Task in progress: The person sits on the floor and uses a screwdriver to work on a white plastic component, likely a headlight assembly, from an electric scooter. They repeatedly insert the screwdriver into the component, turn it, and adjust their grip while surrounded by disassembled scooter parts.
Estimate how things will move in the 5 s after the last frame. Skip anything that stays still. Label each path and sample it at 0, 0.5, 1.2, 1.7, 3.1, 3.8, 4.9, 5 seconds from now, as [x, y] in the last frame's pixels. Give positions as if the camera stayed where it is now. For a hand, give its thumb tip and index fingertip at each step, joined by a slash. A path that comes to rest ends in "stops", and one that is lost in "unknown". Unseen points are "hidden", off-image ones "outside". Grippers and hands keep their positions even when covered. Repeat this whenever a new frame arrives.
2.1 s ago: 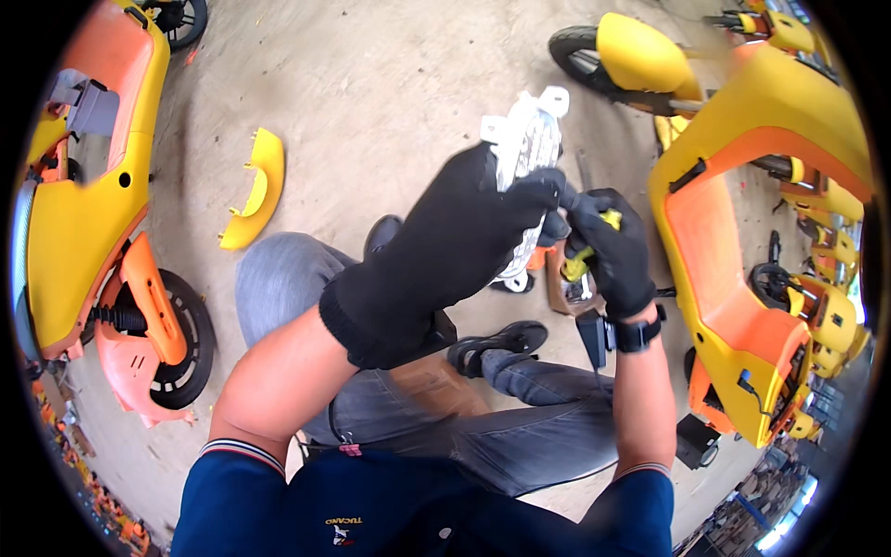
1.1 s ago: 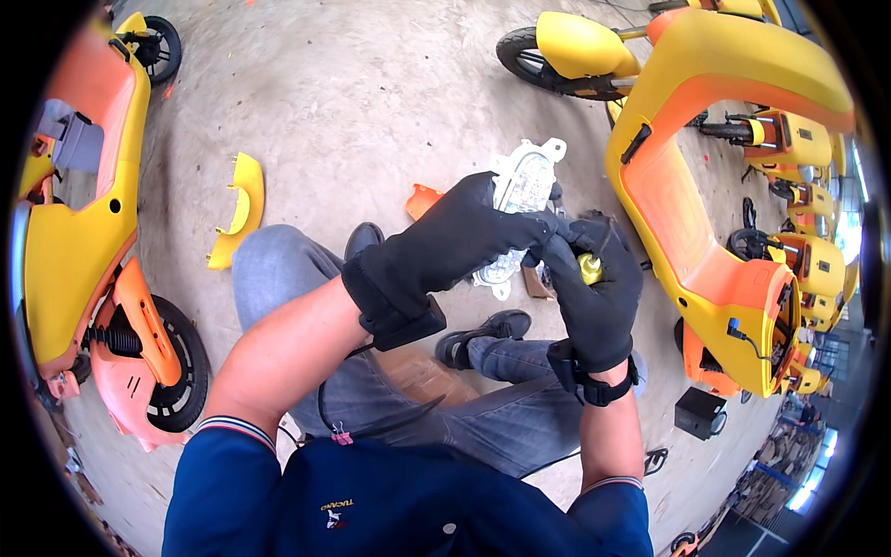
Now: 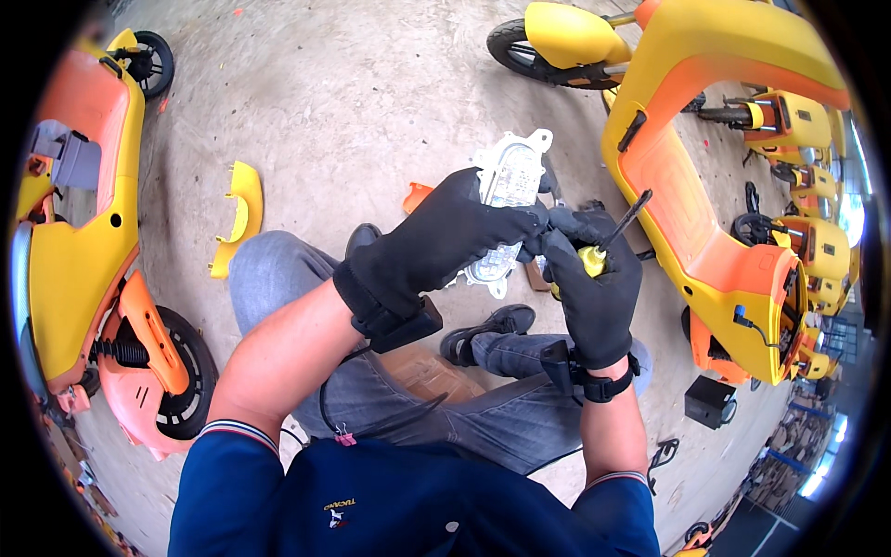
white plastic scooter light assembly: [504, 210] [503, 210] [506, 215] [515, 220] [521, 228] [534, 225] [542, 227] [543, 229]
left hand: [529, 225]/[536, 190] [534, 226]/[540, 181] [536, 230]/[545, 197] [535, 215]/[550, 201] [533, 220]/[551, 206] [550, 234]/[562, 213] [544, 260]/[553, 228] [547, 261]/[555, 229]
right hand: [554, 243]/[555, 217] [550, 242]/[557, 216] [545, 249]/[558, 231] [568, 237]/[571, 216] [566, 237]/[567, 224] [560, 239]/[571, 220] [555, 240]/[570, 233] [555, 241]/[573, 234]

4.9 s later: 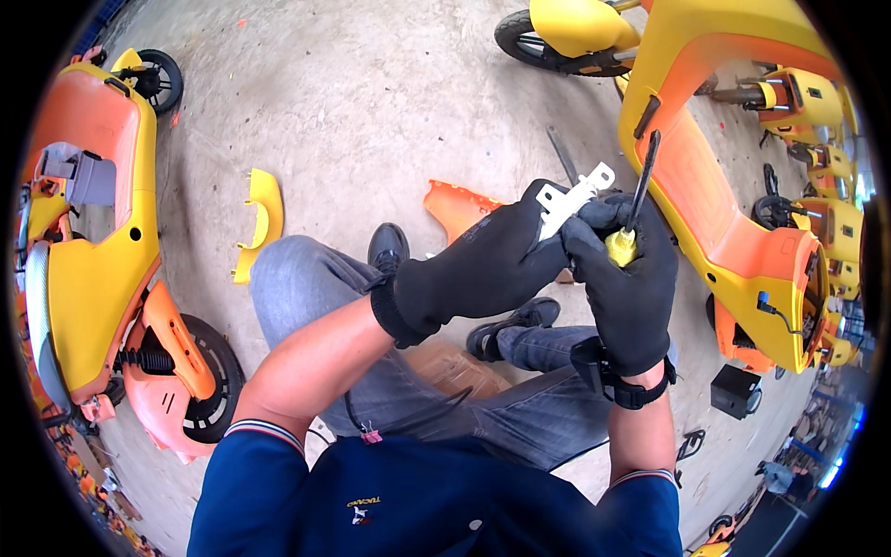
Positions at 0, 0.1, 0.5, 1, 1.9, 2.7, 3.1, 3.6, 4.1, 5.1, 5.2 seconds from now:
white plastic scooter light assembly: [561, 219] [562, 220] [566, 237] [557, 261] [555, 259] [552, 256] [546, 235] [530, 198] [503, 155] [487, 135] [489, 136]
yellow-handled screwdriver: [622, 244] [623, 243] [622, 236] [617, 243] [618, 241] [612, 241] [631, 238] [589, 244] [574, 241] [614, 267] [614, 266]
left hand: [565, 252]/[573, 219] [567, 253]/[574, 220] [574, 264]/[577, 242] [570, 260]/[593, 236] [570, 261]/[589, 240] [569, 248]/[591, 236] [562, 224]/[582, 214] [540, 189]/[561, 178] [511, 158]/[528, 144] [493, 164]/[507, 130] [492, 168]/[510, 131]
right hand: [573, 231]/[589, 224] [574, 232]/[592, 225] [577, 239]/[594, 217] [576, 248]/[574, 232] [578, 238]/[578, 232] [574, 237]/[575, 234] [607, 245]/[608, 213] [583, 261]/[575, 236] [585, 279]/[578, 249] [640, 346]/[663, 287] [639, 344]/[662, 286]

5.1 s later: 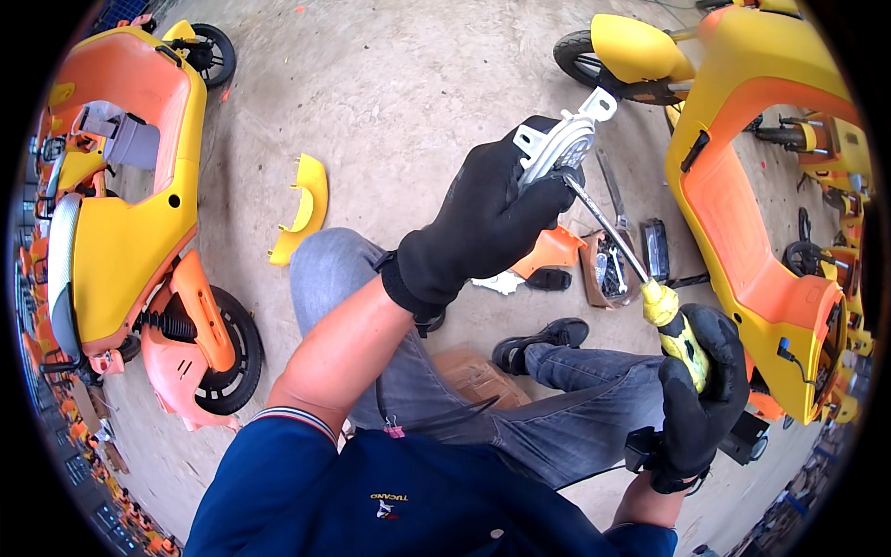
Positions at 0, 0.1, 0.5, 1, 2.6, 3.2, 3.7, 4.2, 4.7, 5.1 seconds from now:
yellow-handled screwdriver: [654, 297] [654, 296] [664, 295] [655, 297] [648, 298] [644, 292] [645, 292] [643, 293] [634, 296] [636, 298]
right hand: [668, 375]/[696, 321] [667, 373]/[696, 320] [675, 372]/[699, 320] [672, 375]/[697, 322] [660, 369]/[693, 336] [659, 361]/[700, 325] [653, 356]/[695, 322] [651, 356]/[691, 320] [637, 359]/[669, 324] [645, 357]/[668, 320]

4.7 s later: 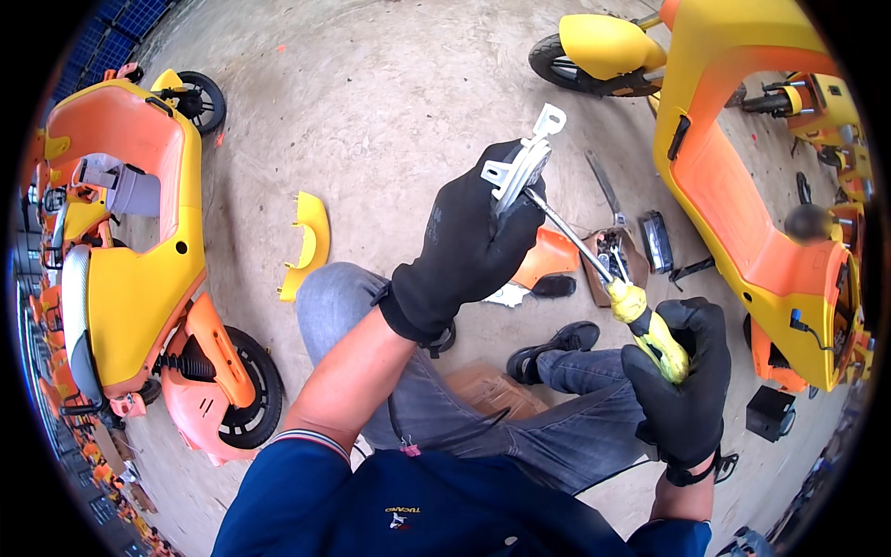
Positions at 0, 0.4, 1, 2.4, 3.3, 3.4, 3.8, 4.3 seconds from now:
yellow-handled screwdriver: [622, 295] [625, 296] [625, 298] [615, 300] [605, 301] stops
left hand: [532, 203]/[537, 176] [535, 207]/[539, 179] [529, 211]/[537, 171] [540, 200]/[532, 161] stops
right hand: [632, 356]/[661, 317] [643, 354]/[660, 314] [646, 348]/[662, 311] [637, 348]/[657, 309] [612, 361]/[651, 309] [610, 364]/[649, 312] [612, 365]/[641, 318] [614, 362]/[649, 319]

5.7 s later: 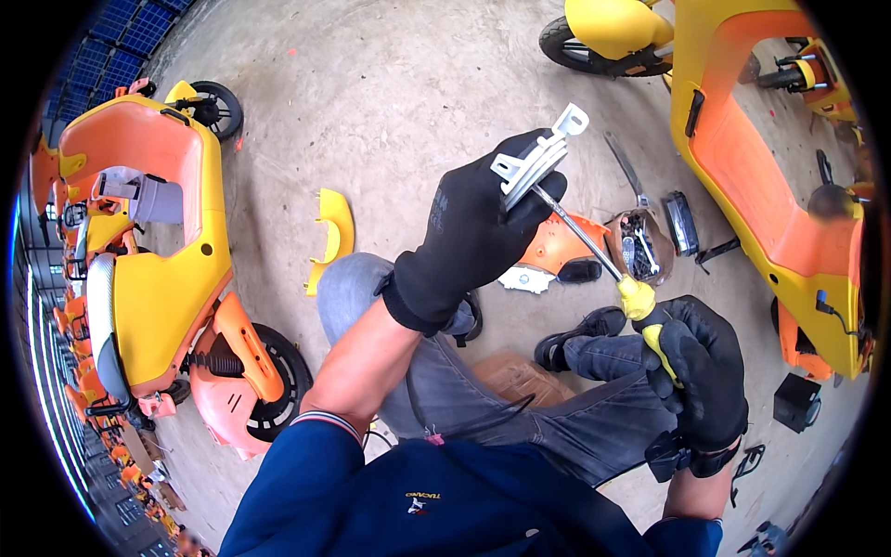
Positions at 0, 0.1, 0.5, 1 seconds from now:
right hand: [661, 343]/[651, 328] [645, 339]/[653, 310] [631, 341]/[664, 290] [656, 340]/[632, 332]

